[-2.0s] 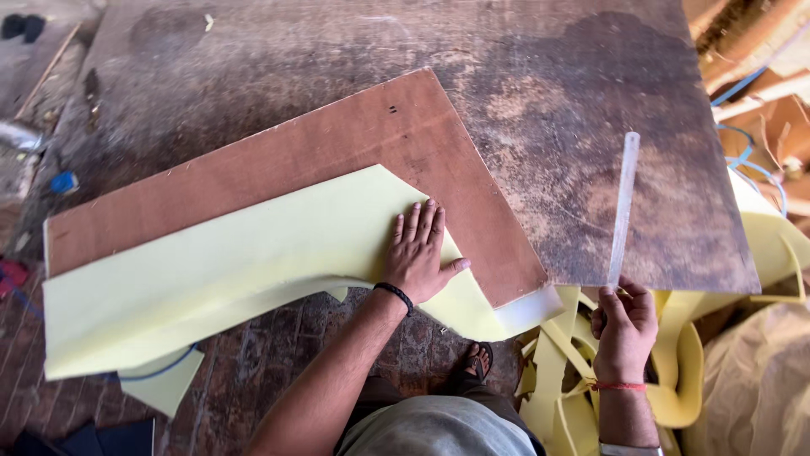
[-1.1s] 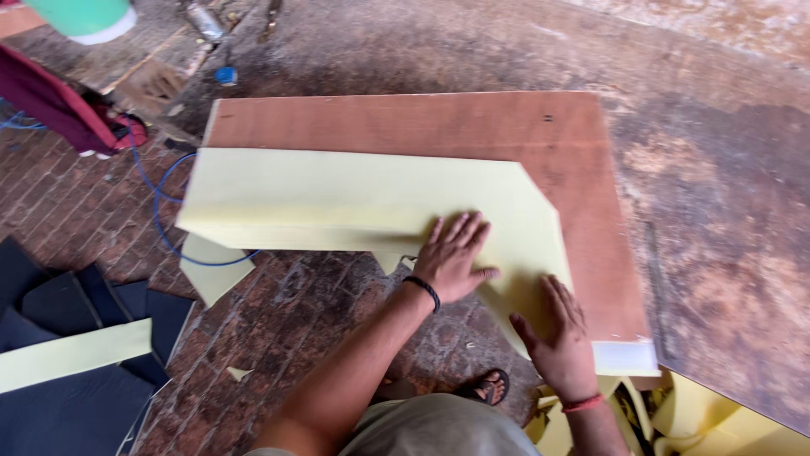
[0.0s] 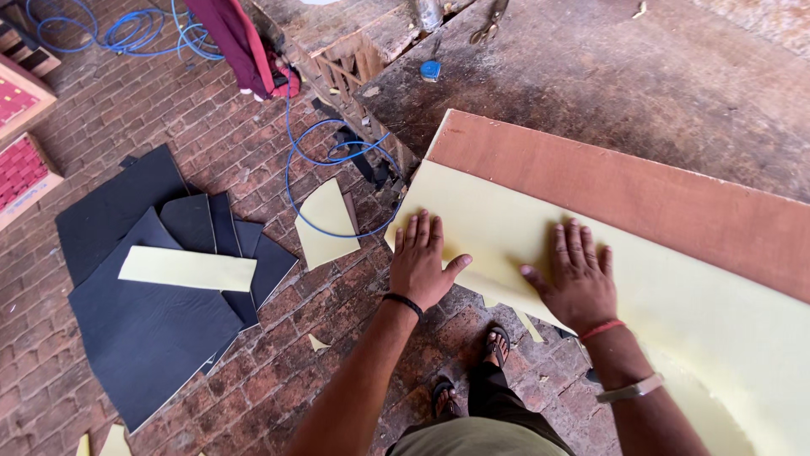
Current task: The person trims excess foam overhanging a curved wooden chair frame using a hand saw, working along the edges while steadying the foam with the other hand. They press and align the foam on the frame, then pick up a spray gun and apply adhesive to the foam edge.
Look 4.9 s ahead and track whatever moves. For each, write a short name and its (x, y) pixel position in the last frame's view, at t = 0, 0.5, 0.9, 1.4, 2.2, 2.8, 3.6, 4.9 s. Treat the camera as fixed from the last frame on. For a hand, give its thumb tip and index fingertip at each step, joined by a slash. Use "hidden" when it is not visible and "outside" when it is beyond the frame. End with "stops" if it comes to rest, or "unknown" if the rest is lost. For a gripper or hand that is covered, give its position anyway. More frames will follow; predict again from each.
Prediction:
left hand: (469, 255)/(433, 213) (480, 210)/(445, 166) (435, 222)/(426, 192) (300, 298)/(254, 282) (249, 347)/(199, 374) (264, 316)/(236, 298) (453, 286)/(449, 238) (572, 263)/(578, 265)
right hand: (524, 268)/(563, 224) (482, 237)/(506, 190) (431, 232)/(440, 178) (256, 296)/(249, 281) (233, 324)/(234, 321) (215, 309)/(223, 304) (457, 230)/(457, 223) (589, 280)/(613, 257)

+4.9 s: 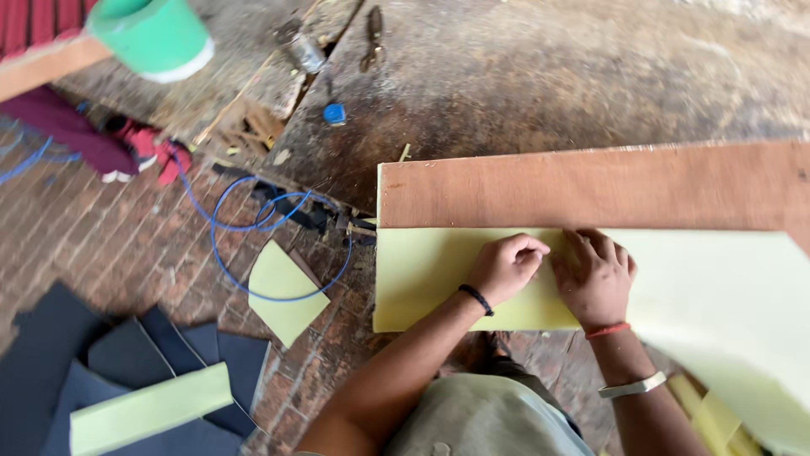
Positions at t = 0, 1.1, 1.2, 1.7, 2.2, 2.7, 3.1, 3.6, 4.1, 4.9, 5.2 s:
left hand: (538, 253)/(544, 251) (530, 257)/(536, 253) (537, 266)/(540, 254) (723, 366)/(696, 292) (771, 386)/(765, 314) (628, 290)/(600, 243) (455, 288)/(411, 259) (434, 279)/(391, 254) (437, 284)/(398, 254) (598, 306)/(565, 260) (630, 294)/(602, 243)
right hand: (558, 260)/(570, 231) (686, 340)/(736, 321) (694, 345)/(751, 325) (766, 441)/outside outside (698, 340)/(730, 288) (533, 287)/(535, 232) (439, 288)/(435, 235) (442, 295)/(441, 240) (601, 328)/(614, 260) (634, 316)/(653, 259)

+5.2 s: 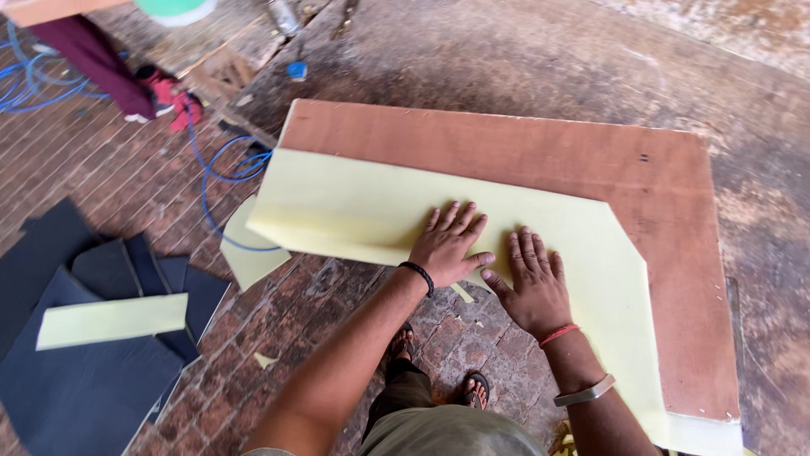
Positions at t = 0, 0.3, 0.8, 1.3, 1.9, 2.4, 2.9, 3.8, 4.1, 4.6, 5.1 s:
long flat metal saw blade: (735, 336) (735, 336) (735, 336) (735, 336) (735, 336) (735, 336) (735, 336) (727, 361) (719, 343) (709, 336) (772, 260)
left hand: (492, 256)/(483, 213) (506, 232)/(516, 193) (517, 232)/(523, 200) (514, 232)/(522, 196) (509, 237)/(497, 192) (501, 237)/(488, 192) (563, 290)/(557, 236) (585, 265)/(579, 216) (581, 262)/(557, 218) (582, 256)/(557, 211) (590, 244)/(564, 199)
right hand: (487, 272)/(517, 230) (496, 232)/(525, 195) (519, 235)/(579, 216) (538, 219)/(609, 211) (539, 248)/(607, 231) (531, 253)/(584, 222) (543, 329)/(593, 290) (705, 414)/(730, 415) (701, 398)/(726, 397) (699, 393)/(714, 387) (732, 342)/(741, 336)

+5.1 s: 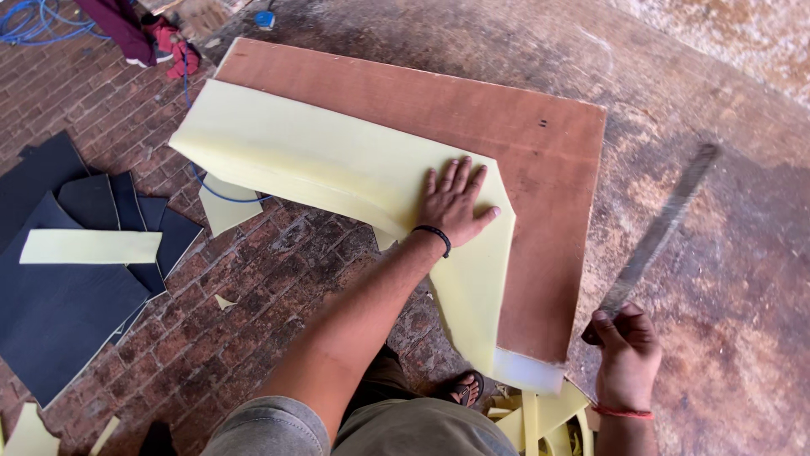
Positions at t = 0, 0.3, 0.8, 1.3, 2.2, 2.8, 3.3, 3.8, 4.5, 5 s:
long flat metal saw blade: (652, 243) (558, 208) (377, 140) (319, 92) (295, 109) stops
blue air hose: (215, 193) (215, 193) (215, 193) (215, 193) (215, 193) (215, 193) (215, 193) (215, 193) outside (127, 11)
left hand: (495, 211)/(480, 165) (478, 238)/(468, 190) (320, 170)/(300, 137) (260, 168)/(247, 140) (213, 84)/(221, 82) (154, 61)/(165, 59) (173, 12)/(185, 13) outside (184, 3)/(191, 4) (187, 12)/(195, 27)
right hand: (601, 316)/(610, 311) (538, 287)/(541, 273) (388, 211)/(391, 199) (346, 136)/(347, 135) (239, 67)/(242, 50) (160, 41)/(166, 26) (259, 5)/outside outside outside outside

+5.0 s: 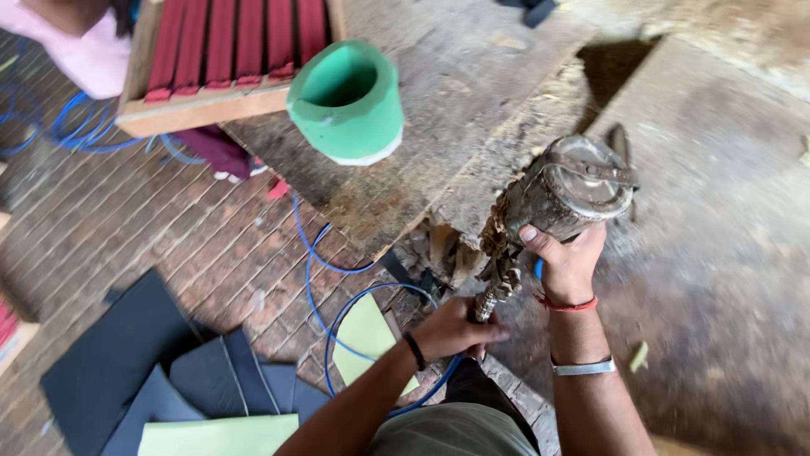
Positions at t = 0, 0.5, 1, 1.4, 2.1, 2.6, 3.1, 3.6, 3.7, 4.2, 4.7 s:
glue-crusted metal spray gun: (544, 213) outside hidden hidden hidden hidden hidden hidden hidden hidden outside
blue air hose: (445, 375) outside outside outside outside outside outside outside outside outside outside
left hand: (505, 330)/(493, 329) outside outside outside outside outside outside outside outside outside outside
right hand: (523, 228)/(554, 179) outside unknown

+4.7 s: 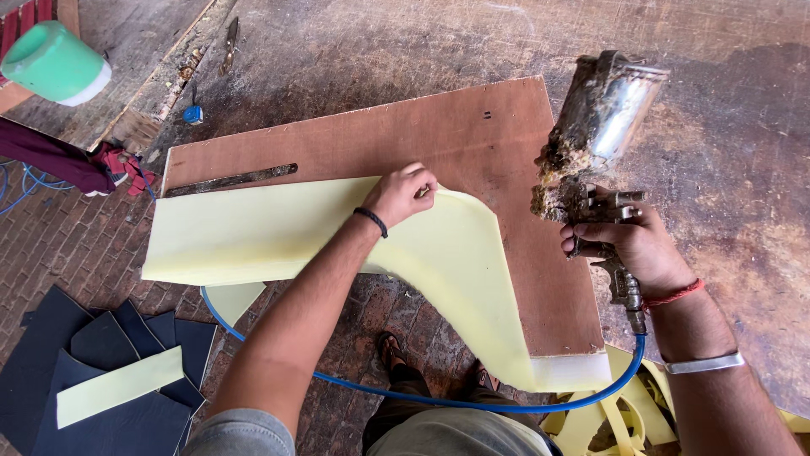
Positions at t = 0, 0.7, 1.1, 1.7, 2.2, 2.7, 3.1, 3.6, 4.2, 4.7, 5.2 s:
glue-crusted metal spray gun: (592, 167) (546, 125) (568, 127) (635, 160) (610, 190) (447, 195) (243, 194) (157, 141) (123, 117) (153, 102) (184, 66)
blue air hose: (506, 409) (494, 385) (508, 388) (509, 402) (529, 443) (418, 420) (204, 420) (123, 328) (71, 277) (81, 246) (125, 189)
left hand: (430, 195)/(428, 189) (425, 202)/(423, 199) (426, 200)/(423, 197) (480, 214)/(456, 174) (515, 256)/(500, 209) (358, 231)/(327, 195) (211, 267)/(180, 245) (111, 256)/(101, 255) (13, 196)/(34, 212) (39, 161)/(57, 173) (59, 141)/(92, 149)
right hand: (582, 228)/(574, 216) (544, 183)/(541, 184) (562, 190)/(558, 187) (613, 229)/(601, 212) (583, 262)/(580, 227) (431, 255)/(425, 223) (238, 248)/(242, 216) (150, 181)/(155, 175) (116, 153)/(123, 132) (137, 141)/(158, 126) (169, 93)/(188, 81)

